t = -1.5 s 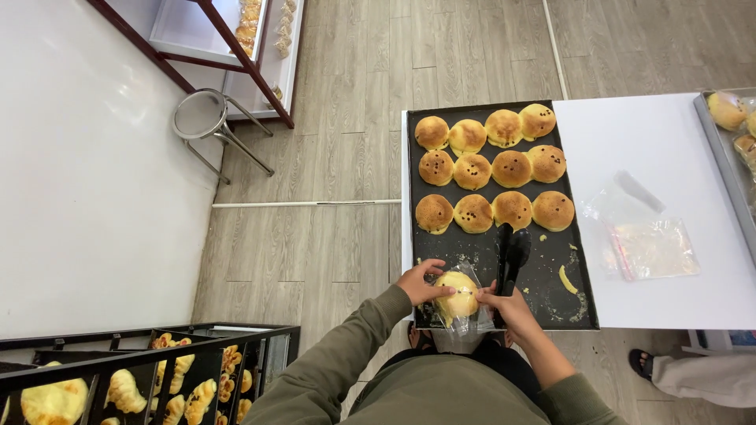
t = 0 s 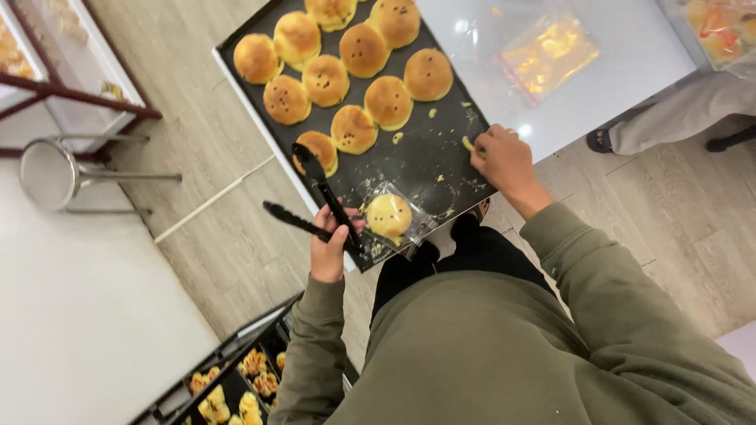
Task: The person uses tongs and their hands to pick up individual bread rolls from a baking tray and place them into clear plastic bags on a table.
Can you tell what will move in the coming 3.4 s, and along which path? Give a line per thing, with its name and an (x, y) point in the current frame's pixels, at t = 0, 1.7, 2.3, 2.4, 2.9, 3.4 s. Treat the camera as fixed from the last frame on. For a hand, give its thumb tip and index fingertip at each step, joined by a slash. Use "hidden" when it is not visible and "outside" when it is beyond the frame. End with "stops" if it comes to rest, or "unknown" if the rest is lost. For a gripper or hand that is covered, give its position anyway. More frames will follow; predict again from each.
black tongs: (324, 207) outside outside outside outside outside
left hand: (347, 226)/(338, 202) outside outside outside outside outside/(615, 422)
right hand: (473, 155)/(479, 154) outside outside outside outside (698, 413)/(721, 411)

